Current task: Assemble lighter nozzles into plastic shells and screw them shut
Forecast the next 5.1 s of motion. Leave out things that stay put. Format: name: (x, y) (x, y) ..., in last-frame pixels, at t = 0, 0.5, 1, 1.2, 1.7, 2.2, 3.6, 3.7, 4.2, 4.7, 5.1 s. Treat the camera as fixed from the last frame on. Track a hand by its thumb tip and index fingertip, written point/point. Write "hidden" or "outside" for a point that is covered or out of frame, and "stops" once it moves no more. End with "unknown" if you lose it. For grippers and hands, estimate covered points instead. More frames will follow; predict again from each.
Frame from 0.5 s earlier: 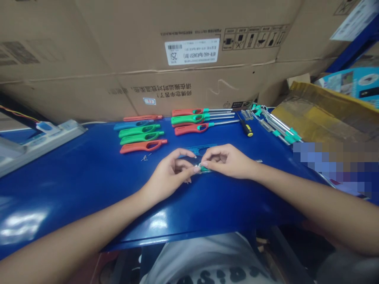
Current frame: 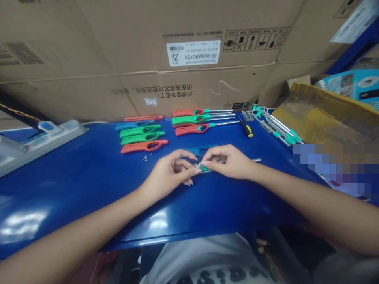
blue shell cover half: (198, 150) (198, 150) (198, 150) (198, 150) (198, 150) (198, 150) (197, 152) (199, 150) (197, 157) (196, 165) (195, 166)
left hand: (202, 171)/(195, 162) (194, 176)/(195, 172) (189, 174)/(193, 171) (189, 173)/(193, 173) (190, 175)/(190, 171) (189, 173)/(192, 172) (195, 180)/(205, 171) (196, 180)/(205, 170) (188, 166)/(192, 151) (188, 174)/(192, 164) (188, 174)/(192, 165)
right hand: (203, 165)/(203, 167) (204, 158)/(203, 159) (206, 159)/(202, 160) (208, 178)/(195, 171) (211, 181)/(195, 169) (213, 168)/(214, 171) (216, 154)/(208, 155) (215, 155)/(213, 155) (211, 151)/(206, 145) (205, 170)/(198, 159) (206, 171)/(200, 160)

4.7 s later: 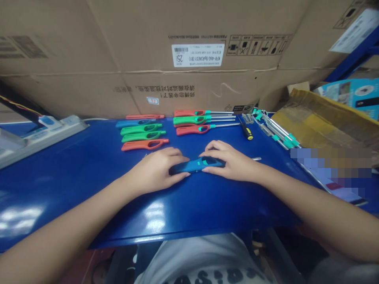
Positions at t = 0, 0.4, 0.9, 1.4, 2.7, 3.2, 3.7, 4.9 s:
blue lighter body with metal nozzle: (203, 167) (202, 168) (201, 167) (202, 163) (203, 165) (205, 159) (203, 152) (207, 161)
blue shell cover half: (197, 164) (196, 165) (197, 164) (197, 161) (199, 164) (200, 158) (199, 151) (202, 160)
left hand: (188, 174)/(192, 164) (188, 173)/(192, 165) (185, 172)/(188, 164) (190, 166)/(189, 162) (192, 175)/(189, 166) (188, 167)/(191, 157) (184, 161)/(186, 154) (190, 169)/(193, 156)
right hand: (204, 170)/(198, 159) (205, 171)/(200, 160) (206, 170)/(201, 159) (207, 167)/(205, 162) (210, 168)/(204, 161) (216, 164)/(211, 154) (222, 149)/(217, 148) (219, 160)/(223, 157)

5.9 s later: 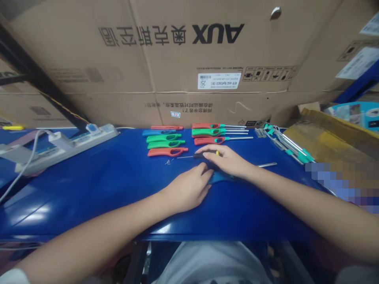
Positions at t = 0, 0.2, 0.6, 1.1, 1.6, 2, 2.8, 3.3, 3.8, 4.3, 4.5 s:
blue lighter body with metal nozzle: (220, 177) (219, 177) (234, 175) (234, 174) (235, 173) (236, 173) (233, 174) (232, 175) (230, 175) stops
blue shell cover half: (217, 177) (216, 176) (228, 174) (229, 173) (230, 173) (230, 173) (228, 174) (226, 175) (225, 175) stops
black and yellow screwdriver: (204, 155) (199, 155) (236, 138) (244, 142) (243, 145) (242, 145) (251, 150) (243, 156) (243, 150) (240, 153) (239, 155)
small silver screw: hidden (171, 160) (202, 157) (217, 169) (216, 174) (216, 173) (219, 176) (222, 179) (222, 174) stops
left hand: (210, 185)/(214, 173) (210, 186)/(214, 172) (214, 184)/(219, 170) (220, 183)/(219, 163) (218, 176)/(219, 176) (218, 176)/(219, 175) (218, 182)/(216, 183) (222, 187)/(220, 186) (218, 187)/(221, 169) (217, 187)/(222, 172) (217, 187)/(222, 172)
right hand: (203, 155)/(195, 155) (199, 156)/(191, 156) (241, 125)/(233, 133) (251, 122)/(242, 137) (252, 122)/(240, 141) (253, 122)/(239, 141) (248, 148)/(244, 134) (235, 169)/(242, 141) (233, 160)/(242, 134) (230, 165)/(240, 138) (229, 166)/(238, 140)

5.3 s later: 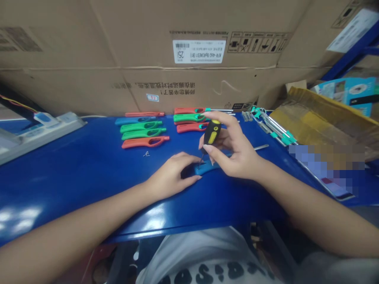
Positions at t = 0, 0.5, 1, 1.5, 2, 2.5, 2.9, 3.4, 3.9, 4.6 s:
black and yellow screwdriver: (210, 135) (200, 132) (207, 141) (208, 141) (208, 137) (208, 145) (206, 138) (213, 143) (206, 139) (207, 140)
left hand: (201, 177)/(203, 163) (201, 178)/(200, 170) stops
right hand: (205, 152)/(204, 116) (198, 135)/(187, 120) (199, 149)/(193, 128) (211, 138)/(194, 120) (206, 139)/(194, 123) (207, 142)/(194, 127) (215, 133)/(193, 118) (201, 149)/(199, 133) (211, 137)/(193, 122) (212, 137)/(194, 127)

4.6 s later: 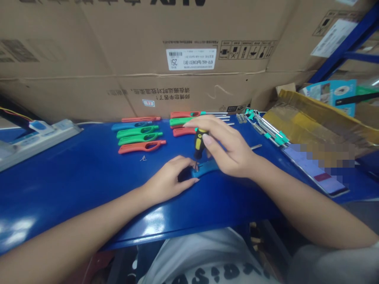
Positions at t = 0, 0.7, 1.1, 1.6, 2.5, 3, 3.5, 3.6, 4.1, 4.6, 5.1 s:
blue lighter body with metal nozzle: (211, 166) (208, 168) (209, 168) (206, 169) (208, 168) (208, 168) (209, 167) (209, 167) (208, 169) (208, 168) (203, 169)
black and yellow screwdriver: (200, 144) (199, 149) (200, 147) (209, 151) (199, 148) (203, 148) (200, 148) (196, 147) (199, 147) (201, 144) (204, 146)
right hand: (205, 140)/(187, 132) (206, 145)/(182, 136) (209, 139)/(186, 131) (196, 158)/(193, 147) (208, 143)/(184, 131) (193, 156)/(188, 143) (199, 153)/(184, 136) (205, 141)/(181, 135) (199, 151)/(182, 136) (200, 147)/(185, 131) (189, 157)/(188, 141)

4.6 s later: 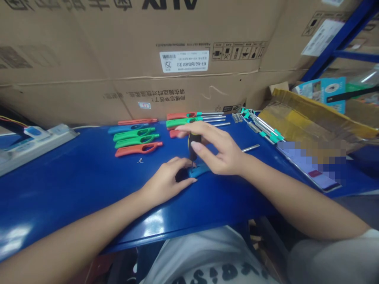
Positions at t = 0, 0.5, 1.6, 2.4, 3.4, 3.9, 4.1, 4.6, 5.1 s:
blue lighter body with metal nozzle: (204, 168) (200, 169) (200, 169) (201, 166) (191, 133) (192, 126) (192, 126) (196, 132) (189, 127)
blue shell cover half: (200, 170) (197, 171) hidden (195, 167) (186, 133) (188, 126) (188, 126) (191, 131) (185, 127)
black and yellow screwdriver: (194, 144) (197, 146) (187, 170) (264, 100) (244, 119) hidden hidden hidden (245, 127)
left hand: (195, 179)/(194, 169) (196, 179)/(195, 167) (192, 178)/(195, 174) (187, 179)/(189, 164) (177, 137)/(179, 133) (182, 131)/(183, 126) (182, 131)/(181, 126) (181, 136)/(184, 129) (176, 133)/(176, 128)
right hand: (194, 148)/(178, 133) (183, 158)/(182, 142) (176, 177)/(167, 168) (252, 101)/(253, 99) (240, 120)/(238, 123) (221, 131)/(224, 136) (220, 136)/(221, 139) (219, 138)/(217, 137) (210, 137)/(204, 127)

